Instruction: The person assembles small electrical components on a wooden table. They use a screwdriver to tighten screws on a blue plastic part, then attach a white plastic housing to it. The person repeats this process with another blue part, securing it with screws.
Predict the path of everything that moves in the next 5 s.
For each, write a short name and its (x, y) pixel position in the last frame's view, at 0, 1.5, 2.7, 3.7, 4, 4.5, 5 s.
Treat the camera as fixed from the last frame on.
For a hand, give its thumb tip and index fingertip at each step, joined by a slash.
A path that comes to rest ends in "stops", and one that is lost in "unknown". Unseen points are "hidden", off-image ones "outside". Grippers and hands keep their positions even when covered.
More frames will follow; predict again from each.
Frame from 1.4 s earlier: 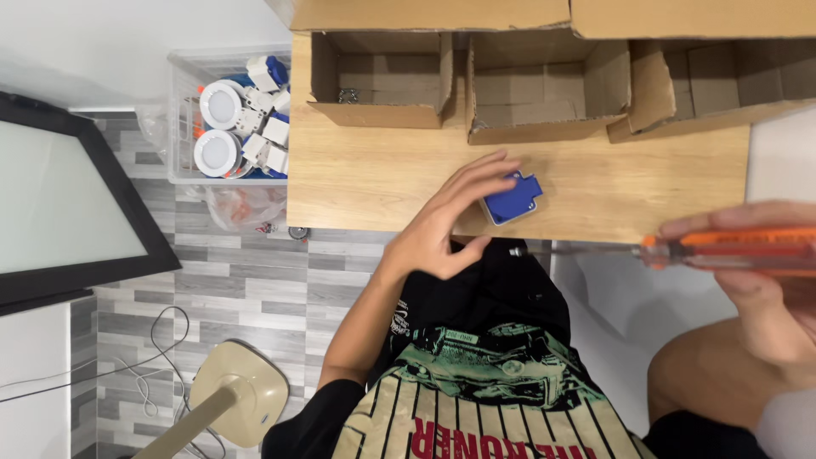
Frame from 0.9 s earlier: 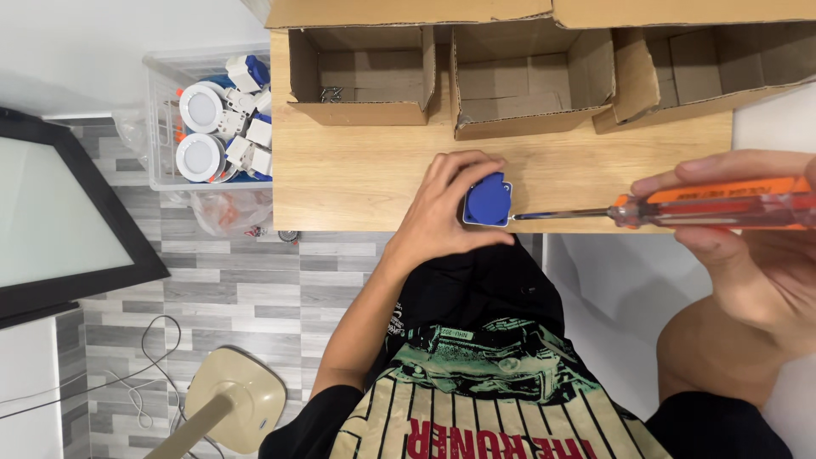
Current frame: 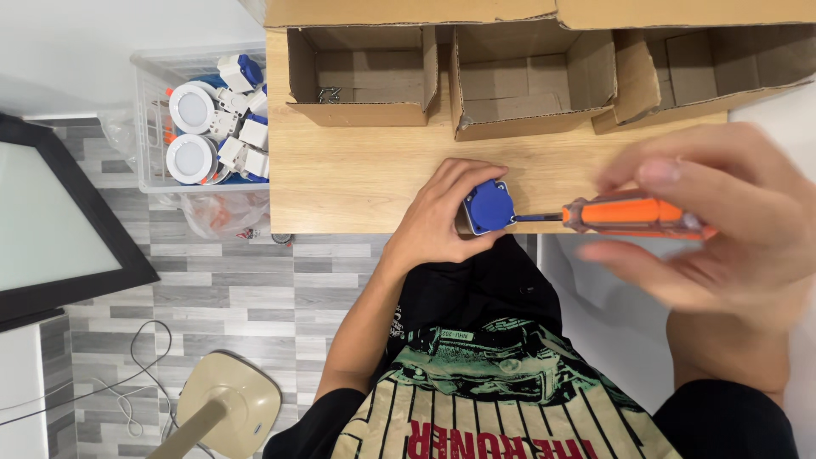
orange-handled screwdriver: (592, 215) (587, 227) (577, 240) (581, 230) (582, 232) (583, 229) (584, 239)
right hand: (583, 247)/(646, 172) (545, 255)/(625, 195) (566, 274)/(609, 234) (523, 247)/(618, 215) (567, 261)/(605, 209) (548, 241)/(616, 202) (609, 267)/(600, 225)

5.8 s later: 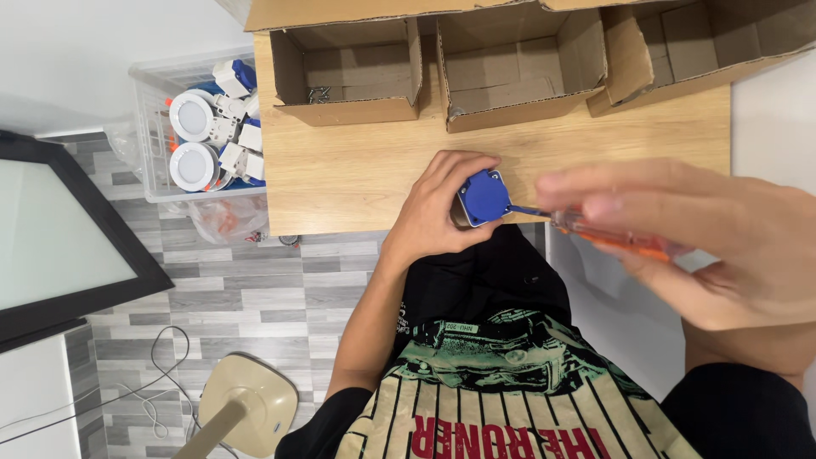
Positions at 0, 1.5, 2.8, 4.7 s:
orange-handled screwdriver: (571, 223) (559, 225) (559, 221) (486, 89)
blue-lidded socket with white housing: (483, 199) (484, 200) (485, 200) (489, 174)
left hand: (500, 221)/(497, 164) (501, 223)/(497, 166) (503, 224)/(497, 167) (489, 180)/(469, 136)
right hand: (621, 242)/(586, 209) (575, 268)/(574, 211) (564, 244)/(570, 203) (510, 49)/(507, 5)

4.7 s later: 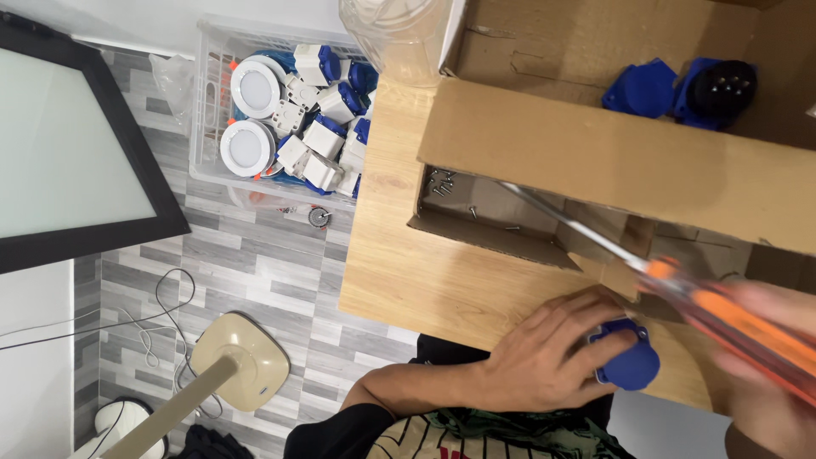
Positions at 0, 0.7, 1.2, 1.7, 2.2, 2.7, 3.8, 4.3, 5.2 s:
orange-handled screwdriver: (666, 275) (584, 251) (722, 328) outside (697, 447) (692, 448) outside outside outside
blue-lidded socket with white housing: (624, 356) (618, 356) (613, 353) (613, 353) (613, 353) (613, 353) (613, 353) (613, 356) (594, 363)
small silver screw: hidden hidden hidden (657, 405) (657, 405) (657, 405) (657, 405) (658, 405) (642, 377)
small silver screw: hidden hidden (507, 204) (531, 415) (523, 400) (520, 391) (542, 430) outside outside
left hand: (632, 383)/(629, 333) (619, 373)/(621, 335) (571, 411)/(565, 341) (530, 428)/(535, 390) (525, 419)/(529, 413) (520, 404)/(520, 393) outside (610, 407)/(660, 385) (582, 409)/(656, 378)
right hand: (723, 251)/(740, 193) (646, 316)/(638, 274) (798, 406)/outside outside outside outside outside outside outside

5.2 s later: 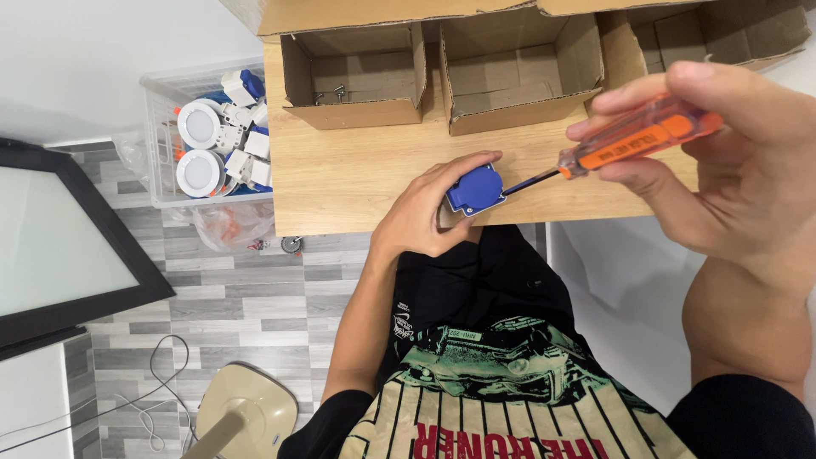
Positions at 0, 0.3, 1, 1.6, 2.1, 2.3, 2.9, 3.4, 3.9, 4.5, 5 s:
orange-handled screwdriver: (584, 158) (568, 167) (569, 163) (572, 160) (574, 176) (572, 174) (566, 180) (563, 173) (556, 183) (551, 184) (548, 182)
right hand: (611, 165)/(679, 75) (567, 183)/(602, 115) (612, 171)/(611, 87) (571, 178)/(605, 100) (625, 186)/(620, 119) (595, 196)/(609, 122) (534, 218)/(588, 137) (555, 202)/(585, 130) (517, 228)/(565, 137) (519, 220)/(566, 140) (549, 215)/(560, 147)

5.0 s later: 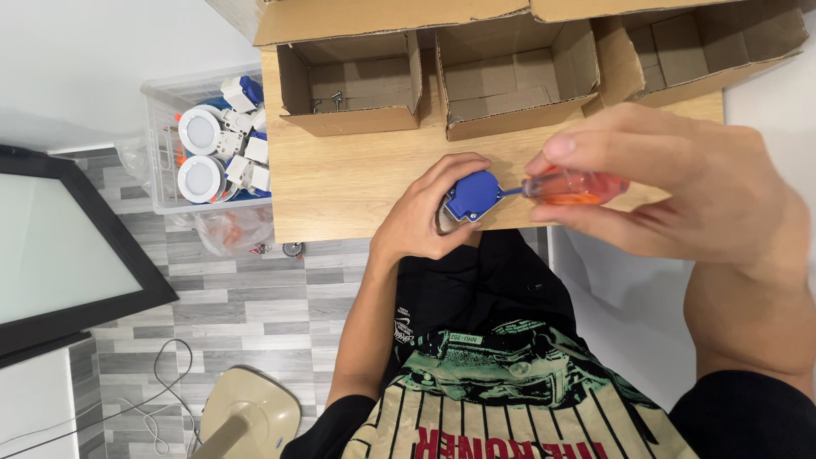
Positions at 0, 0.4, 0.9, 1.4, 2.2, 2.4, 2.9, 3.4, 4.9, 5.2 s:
orange-handled screwdriver: (542, 187) (536, 184) (541, 185) (544, 197) (548, 201) (549, 205) (541, 185) (537, 190) (653, 190) (641, 136)
left hand: (474, 224)/(486, 166) (474, 223)/(487, 167) (472, 223)/(488, 166) (475, 224)/(489, 166) (473, 226)/(490, 167) (471, 225)/(490, 167) (477, 225)/(489, 167) (483, 225)/(489, 166) (488, 227)/(488, 171) (496, 237)/(477, 159)
right hand: (544, 220)/(552, 153) (560, 204)/(518, 146) (523, 225)/(537, 153) (534, 226)/(551, 181) (550, 233)/(556, 180) (612, 212)/(551, 186) (556, 206)/(569, 140) (524, 217)/(543, 183) (754, 210)/(676, 171) (714, 133)/(753, 96)

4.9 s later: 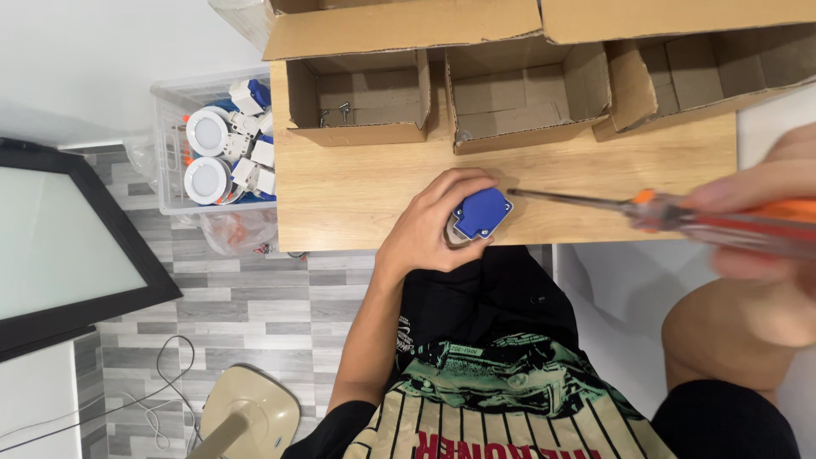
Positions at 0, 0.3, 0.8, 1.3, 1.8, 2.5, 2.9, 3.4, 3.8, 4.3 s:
orange-handled screwdriver: (663, 213) (651, 156) (592, 173) (623, 175) (614, 160) (573, 91) stops
blue-lidded socket with white housing: (479, 214) (476, 210) (487, 222) (648, 86) outside outside outside outside outside outside
left hand: (493, 240)/(495, 184) (501, 250)/(484, 172) (506, 250)/(498, 192) (588, 191)/(622, 108) (568, 26)/(604, 40) (565, 126)/outside (520, 11)/outside (554, 160)/outside (567, 81)/outside (566, 136)/outside
right hand: (765, 236)/(686, 192) (726, 155)/(767, 118) (621, 183)/(665, 153) (599, 186)/(605, 170) outside (601, 98)/outside (801, 130)/outside (605, 92)/outside unknown

